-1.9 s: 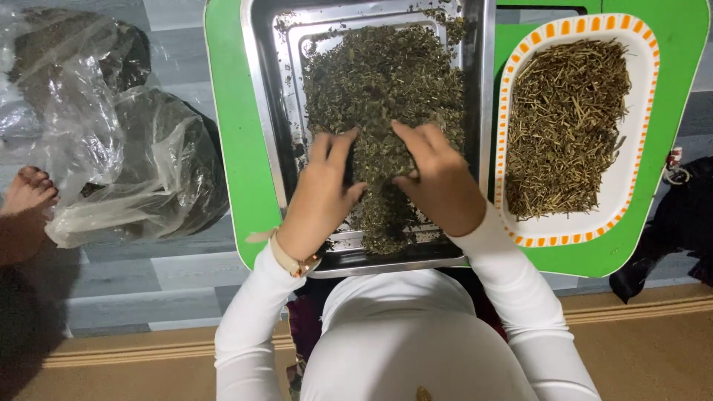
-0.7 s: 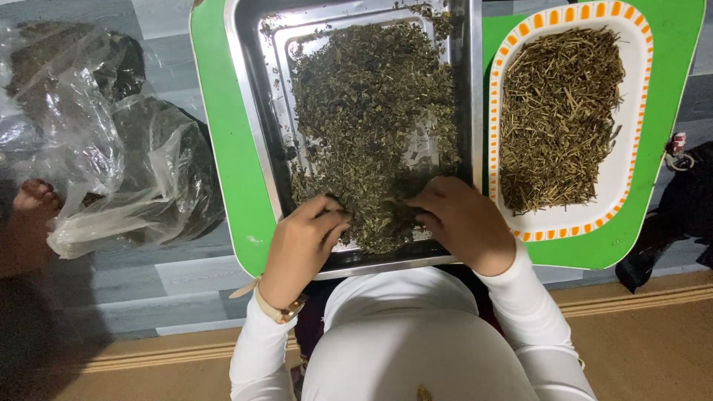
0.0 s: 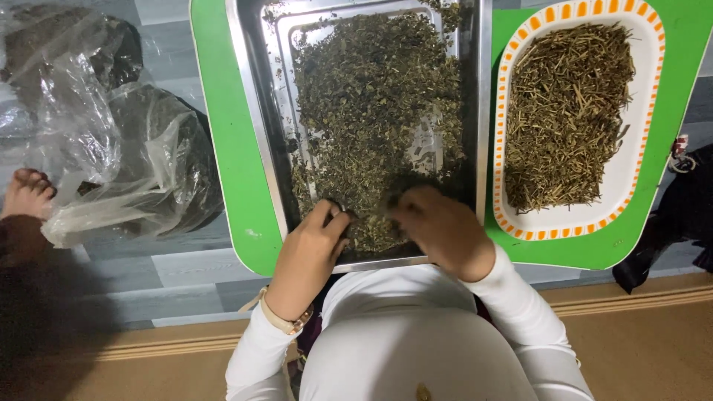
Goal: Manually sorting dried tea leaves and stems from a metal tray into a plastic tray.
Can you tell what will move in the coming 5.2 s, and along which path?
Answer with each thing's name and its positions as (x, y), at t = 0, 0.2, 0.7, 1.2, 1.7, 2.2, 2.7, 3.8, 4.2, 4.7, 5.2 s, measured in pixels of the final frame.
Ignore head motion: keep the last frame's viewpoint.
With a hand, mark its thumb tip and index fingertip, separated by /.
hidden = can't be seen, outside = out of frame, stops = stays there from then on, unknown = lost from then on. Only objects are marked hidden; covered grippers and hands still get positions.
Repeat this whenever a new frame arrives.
pile of dried tea leaves: (374, 123) (375, 123) (373, 121) (372, 121) (375, 120) (376, 127) (376, 127) (379, 125) (379, 139) stops
left hand: (345, 243)/(349, 223) (339, 242)/(337, 226) (355, 218)/(347, 218) (363, 207)/(356, 210) (375, 218)/(369, 219) (345, 172)/(341, 160) (338, 173)/(337, 171) (360, 210)/(356, 214) (339, 169)/(333, 163) (344, 170)/(340, 170) (377, 191)/(374, 182)
right hand: (400, 226)/(394, 214) (417, 214)/(406, 199) (405, 216)/(400, 202) (394, 217)/(392, 209) (385, 218)/(384, 221) (523, 168)/(528, 168) (498, 173)/(507, 166) (408, 211)/(405, 206) (518, 159)/(521, 156) (483, 172)/(483, 157) (423, 193)/(415, 182)

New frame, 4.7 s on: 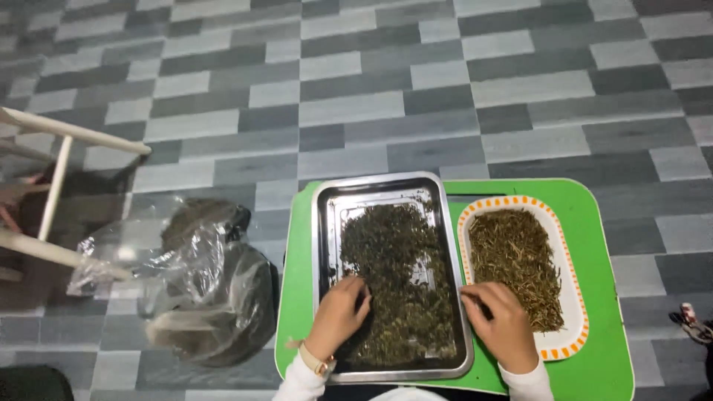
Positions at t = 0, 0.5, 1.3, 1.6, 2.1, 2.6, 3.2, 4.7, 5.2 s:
pile of dried tea leaves: (392, 285) (392, 285) (392, 285) (392, 285) (392, 285) (392, 285) (387, 269) (384, 266) (381, 269)
left hand: (367, 299)/(364, 298) (389, 313)/(386, 304) (403, 323)/(404, 313) (400, 319)/(401, 319) (398, 321)/(399, 317) (393, 326)/(397, 317) (398, 301)/(399, 240) (366, 352)/(377, 332) (353, 324)/(357, 321)
right hand: (465, 302)/(463, 290) (423, 317)/(417, 308) (421, 313)/(417, 307) (413, 315)/(411, 313) (411, 317)/(410, 314) (405, 321)/(408, 323) (416, 323)/(418, 311) (409, 342)/(405, 324) (431, 301)/(420, 280)

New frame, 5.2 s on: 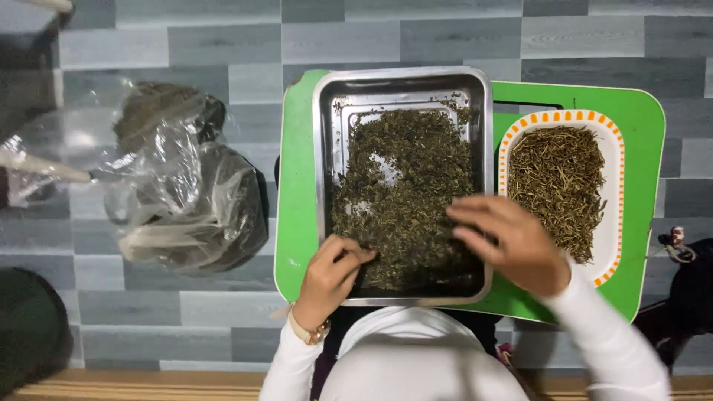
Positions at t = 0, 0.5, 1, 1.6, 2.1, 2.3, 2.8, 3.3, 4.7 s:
rectangular metal tray: (403, 185) (403, 185) (403, 185) (403, 185) (403, 185) (403, 185) (403, 185) (403, 185) (420, 181)
pile of dried tea leaves: (405, 200) (413, 207) (402, 218) (421, 215) (418, 209) (419, 207) (412, 206) (427, 206) (423, 225)
left hand: (364, 256)/(369, 253) (314, 261)/(315, 235) (339, 299)/(335, 257) (339, 292)/(332, 253) (340, 288)/(332, 251) (339, 285)/(332, 250) (333, 279)/(329, 247) (280, 154)/(296, 140) (337, 69)/(337, 64)
right hand: (458, 238)/(449, 213) (416, 143)/(419, 93) (361, 182)/(345, 135) (359, 250)/(337, 204) (345, 280)/(336, 244) (344, 281)/(339, 251) (360, 261)/(352, 258) (412, 226)/(390, 228) (440, 151)/(445, 123)

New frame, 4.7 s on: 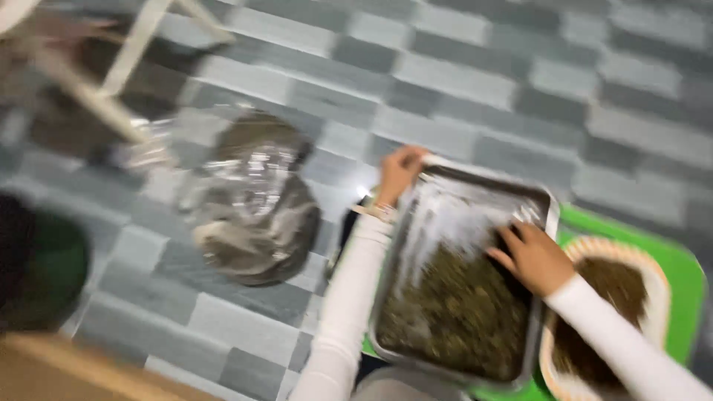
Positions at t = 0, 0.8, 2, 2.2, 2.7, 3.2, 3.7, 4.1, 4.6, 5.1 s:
rectangular metal tray: (466, 271) (461, 251) (462, 251) (463, 251) (461, 252) (461, 254) (463, 254) (462, 254) (458, 254) (456, 250)
pile of dried tea leaves: (459, 312) (440, 295) (451, 289) (450, 291) (451, 286) (449, 291) (450, 291) (448, 293) (449, 290) (437, 300)
left hand: (423, 157)/(424, 153) (418, 152)/(424, 153) (416, 152)/(416, 159) (417, 152)/(418, 157) (415, 152)/(413, 160) (414, 155)/(409, 165) (415, 154)/(401, 169) (415, 154)/(404, 167) (414, 153)/(405, 166) (414, 150)/(412, 158)
right hand: (492, 251)/(501, 229) (457, 334)/(452, 298) (443, 304)/(440, 300) (430, 305)/(421, 298) (445, 296)/(444, 298) (454, 304)/(446, 296) (457, 300)/(465, 299) (455, 310)/(451, 305) (496, 312)/(495, 302) (482, 363)/(492, 320)

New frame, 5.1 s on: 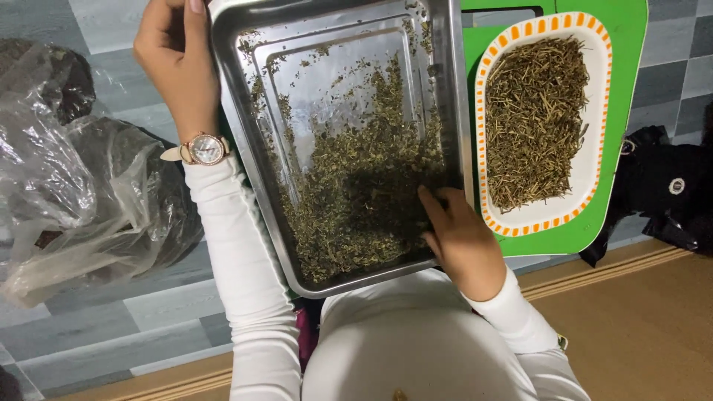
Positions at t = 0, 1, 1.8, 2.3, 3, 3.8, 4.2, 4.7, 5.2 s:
rectangular metal tray: (348, 136) (345, 138) (335, 139) (345, 140) (356, 146) (358, 145) (353, 145) stops
pile of dried tea leaves: (359, 195) (360, 196) (373, 208) (361, 200) (365, 197) (359, 201) (363, 209) (358, 202) (360, 212)
left hand: outside/(204, 13) outside/(207, 11) (189, 2)/(203, 3) outside outside outside stops
right hand: (429, 234)/(424, 190) (442, 203)/(435, 188) (448, 234)/(454, 229) (412, 192)/(411, 191) (526, 173)/(541, 157) (388, 197)/(379, 185) (420, 192)/(411, 182) (388, 206)/(379, 198) (416, 195)/(406, 181)

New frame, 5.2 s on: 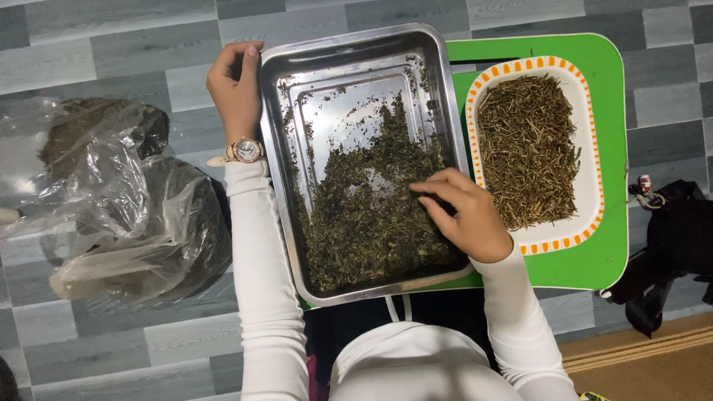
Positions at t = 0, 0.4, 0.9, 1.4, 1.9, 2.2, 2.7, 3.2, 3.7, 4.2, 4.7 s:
rectangular metal tray: (365, 164) (368, 165) (374, 168) (392, 151) (390, 151) (391, 152) (392, 153) (389, 165) (384, 161) hidden hidden
pile of dried tea leaves: (370, 214) (373, 215) (377, 218) (395, 187) (383, 203) (389, 194) (393, 189) (377, 223) (387, 206) (373, 208) (378, 206)
left hand: (250, 47)/(262, 46) (252, 49)/(262, 48) (252, 52)/(261, 56) (272, 46)/(281, 41) (267, 43)/(277, 39) (268, 43)/(278, 41) (271, 42)/(279, 38) (273, 51)/(281, 48) (267, 52)/(274, 61) unknown
right hand: (422, 199)/(412, 185) (423, 197)/(414, 184) (415, 197)/(416, 191) (453, 192)/(434, 161) (404, 248)/(387, 200) (374, 252)/(353, 213) (404, 212)/(388, 193) (397, 226)/(385, 220) (358, 257)/(345, 245) (387, 237)/(377, 227) (374, 262)/(361, 230)

